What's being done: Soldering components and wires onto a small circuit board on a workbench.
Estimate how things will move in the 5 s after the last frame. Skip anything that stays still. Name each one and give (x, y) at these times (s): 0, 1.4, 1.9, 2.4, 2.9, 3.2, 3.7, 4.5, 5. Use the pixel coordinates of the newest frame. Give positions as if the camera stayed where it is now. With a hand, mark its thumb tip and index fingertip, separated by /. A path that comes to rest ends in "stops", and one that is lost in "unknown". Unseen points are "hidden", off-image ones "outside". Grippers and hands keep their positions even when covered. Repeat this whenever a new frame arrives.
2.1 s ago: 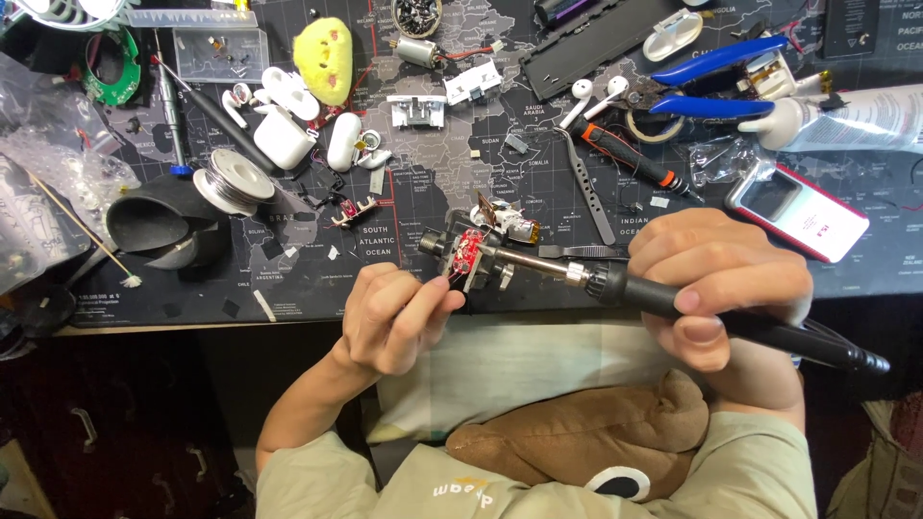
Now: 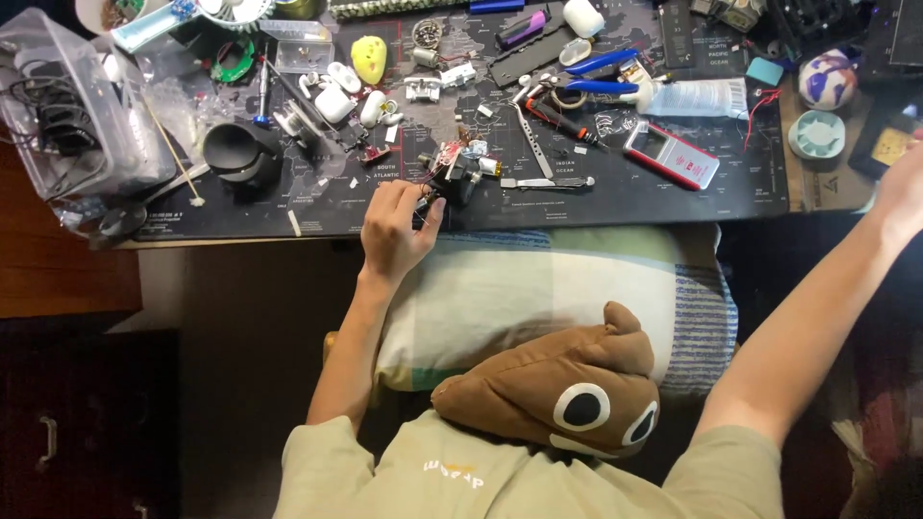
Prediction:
small red circuit board with wired battery: (447, 156) (457, 157) (455, 152) (457, 152) (453, 140) (442, 128) (441, 104) (435, 108) (427, 109)
small white plastic housing piece: (476, 148) (476, 148) (476, 148) (476, 148) (476, 148) (476, 148) (466, 116) (459, 126) (456, 129)
left hand: (440, 198)/(426, 196) (451, 178)/(463, 137) (446, 170)/(459, 136) (454, 168)/(461, 137) (449, 158)/(460, 121) (438, 146)/(449, 109) (431, 131)/(446, 91) (430, 127)/(444, 97) (420, 125)/(441, 92)
right hand: outside/(912, 137) (475, 182)/(486, 183) (485, 185)/(477, 181) (480, 182)/(469, 179) (479, 183)/(477, 183) (472, 190)/(473, 179) (451, 72)/(442, 90) (463, 105)/(452, 98) (457, 102)/(456, 102)

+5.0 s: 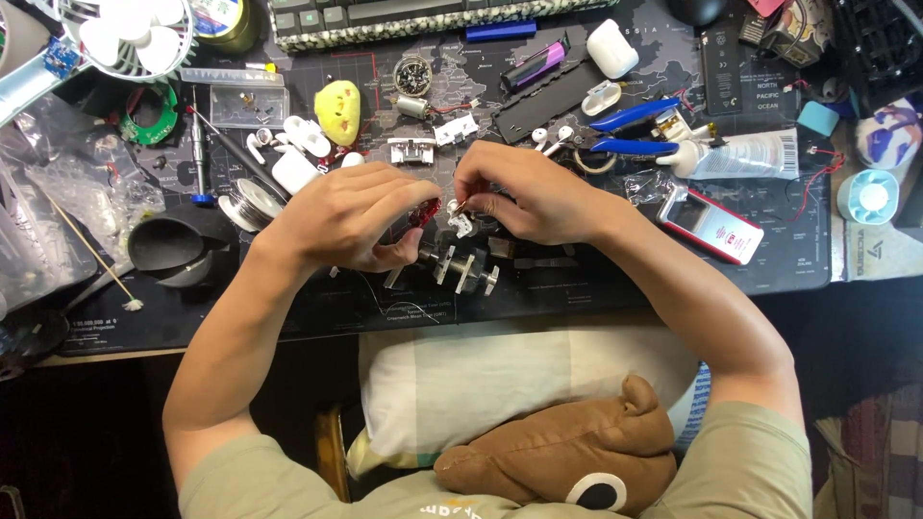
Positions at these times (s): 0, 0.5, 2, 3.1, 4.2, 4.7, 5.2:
small red circuit board with wired battery: (425, 212) (426, 210) (419, 192) (424, 191) (428, 185) stops
small white plastic housing piece: (460, 221) (460, 219) (463, 198) (455, 149) (453, 173) (450, 182) (458, 187)
left hand: (417, 231)/(442, 190) (416, 228)/(443, 185) (413, 217)/(438, 171) (432, 219)/(440, 165) (436, 191)/(438, 170) (432, 192)/(424, 186) (426, 185)/(414, 183)
right hand: (463, 198)/(461, 200) (465, 198)/(461, 193) (472, 184)/(459, 161) (463, 180)/(459, 173) (452, 194)/(458, 176) (450, 204)/(455, 179) (450, 206)/(452, 173)

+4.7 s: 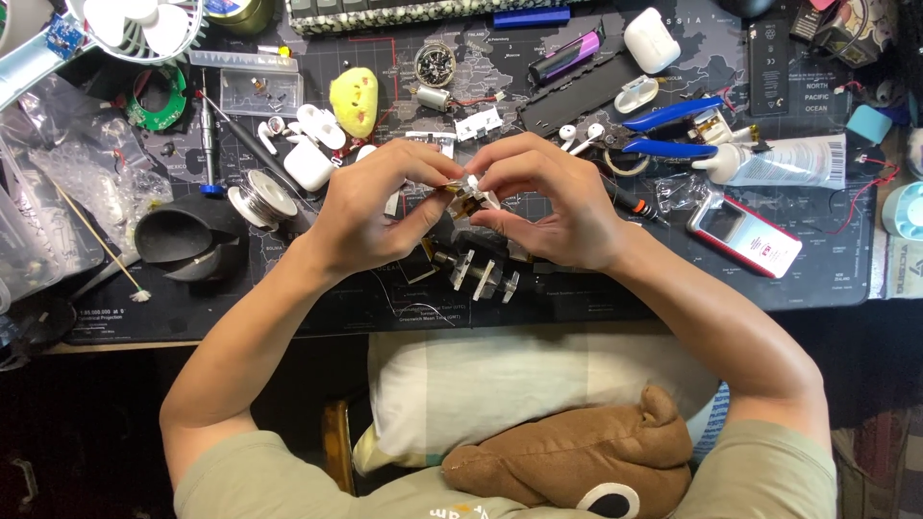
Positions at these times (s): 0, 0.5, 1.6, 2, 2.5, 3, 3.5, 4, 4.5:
small red circuit board with wired battery: (447, 187) (447, 185) (463, 175) (461, 182) (458, 187) (451, 180) (444, 179) (446, 185) (444, 186)
left hand: (453, 194)/(445, 189) (446, 186)/(433, 185) (453, 180)/(463, 188) (452, 181)/(453, 198) (453, 188)/(445, 201) (443, 187)/(437, 192) (443, 186)/(432, 191) (447, 193)/(432, 201) (445, 190)/(430, 202)
right hand: (471, 209)/(479, 184) (471, 211)/(475, 176) (478, 192)/(481, 187) (474, 199)/(479, 196) (473, 199)/(475, 194) (481, 179)/(478, 177) (489, 176)/(484, 165) (488, 182)/(493, 165) (489, 177)/(499, 163)

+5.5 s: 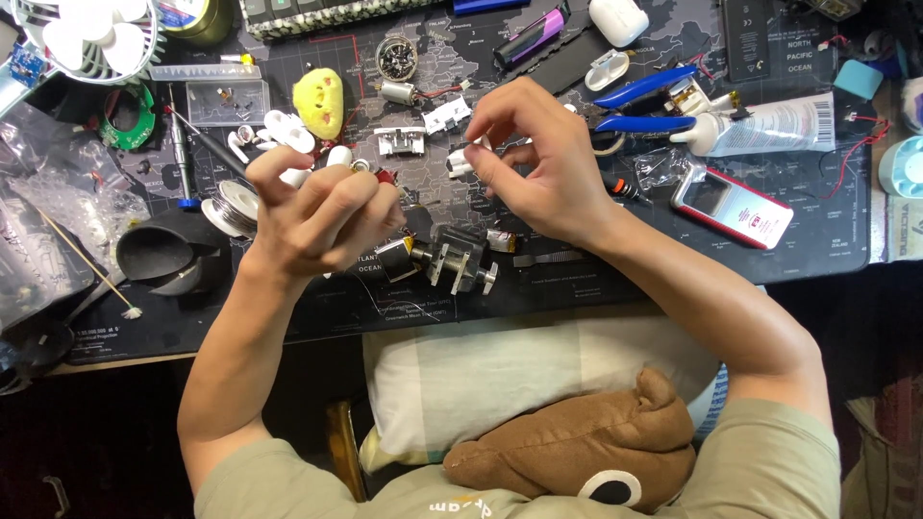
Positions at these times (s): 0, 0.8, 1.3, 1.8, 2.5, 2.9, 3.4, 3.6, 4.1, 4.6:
small red circuit board with wired battery: (387, 179) (392, 175) (428, 177) (420, 200) (419, 215) (427, 201) (429, 205) (427, 212) (426, 213) (421, 191)
small white plastic housing piece: (463, 160) (472, 203) (459, 208) stops
left hand: (380, 192)/(385, 194) (390, 182)/(387, 193) (406, 194)/(403, 192) (416, 205)/(444, 176) (447, 231)/(432, 189) (435, 203)/(438, 214) (422, 206)/(430, 223) (423, 214)/(425, 228) (416, 226)/(402, 223) (379, 163)/(367, 157)
right hand: (470, 149)/(473, 142) (436, 200)/(430, 198) (445, 184)/(436, 186) (447, 197)/(432, 203) (446, 216)/(434, 217) (453, 214)/(444, 209) (443, 217)/(444, 215) (439, 218)/(443, 217) (440, 220)/(447, 217) (451, 211)/(443, 199)

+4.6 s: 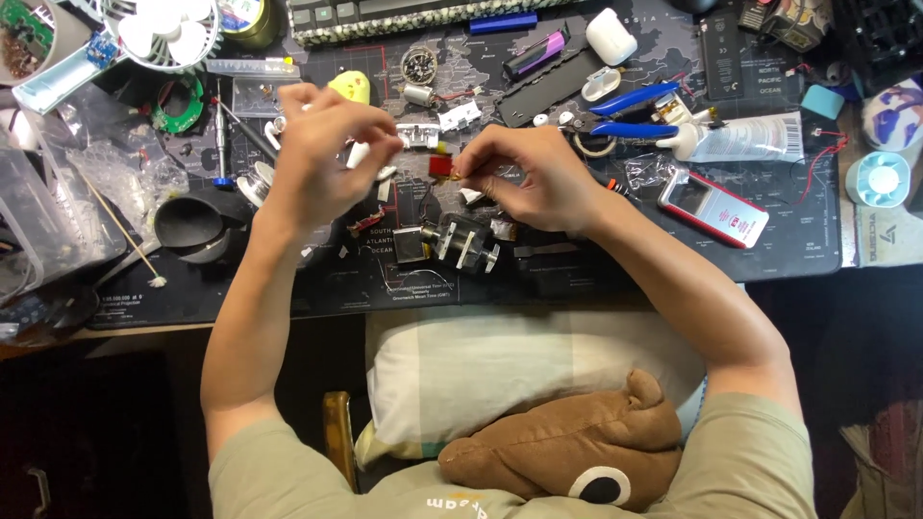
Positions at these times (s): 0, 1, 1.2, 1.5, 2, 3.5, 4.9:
small red circuit board with wired battery: (440, 166) (449, 205) (449, 207) (446, 202) (444, 182) (428, 175) (451, 157)
left hand: (403, 145)/(394, 137) (451, 227)/(449, 202) (448, 230)/(442, 202) (449, 214)/(441, 192) (405, 211)/(392, 205) (428, 194)/(434, 167) (447, 179)/(459, 172)
right hand: (465, 186)/(459, 172) (459, 195)/(461, 195) (459, 198)/(461, 196) (460, 217)/(459, 201) (460, 186)/(460, 176) (461, 177)/(461, 162) (457, 196)/(469, 173)

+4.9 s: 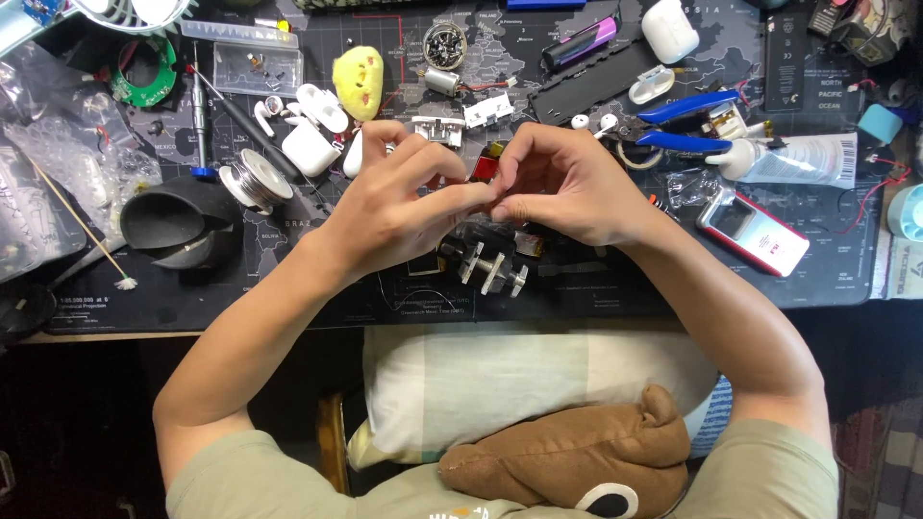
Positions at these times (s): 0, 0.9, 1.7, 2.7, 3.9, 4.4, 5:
small red circuit board with wired battery: (485, 169) (476, 174) (486, 179) (481, 186) (479, 187) (479, 181) (478, 178)
left hand: (478, 194)/(494, 188) (473, 188)/(476, 195) (482, 189)/(483, 196) (487, 194)/(476, 204) stops
right hand: (488, 214)/(505, 189) (481, 208)/(486, 198) (499, 190)/(492, 194) (488, 201)/(486, 210) (487, 206)/(490, 215) (491, 194)/(495, 211) (488, 208)/(493, 205)

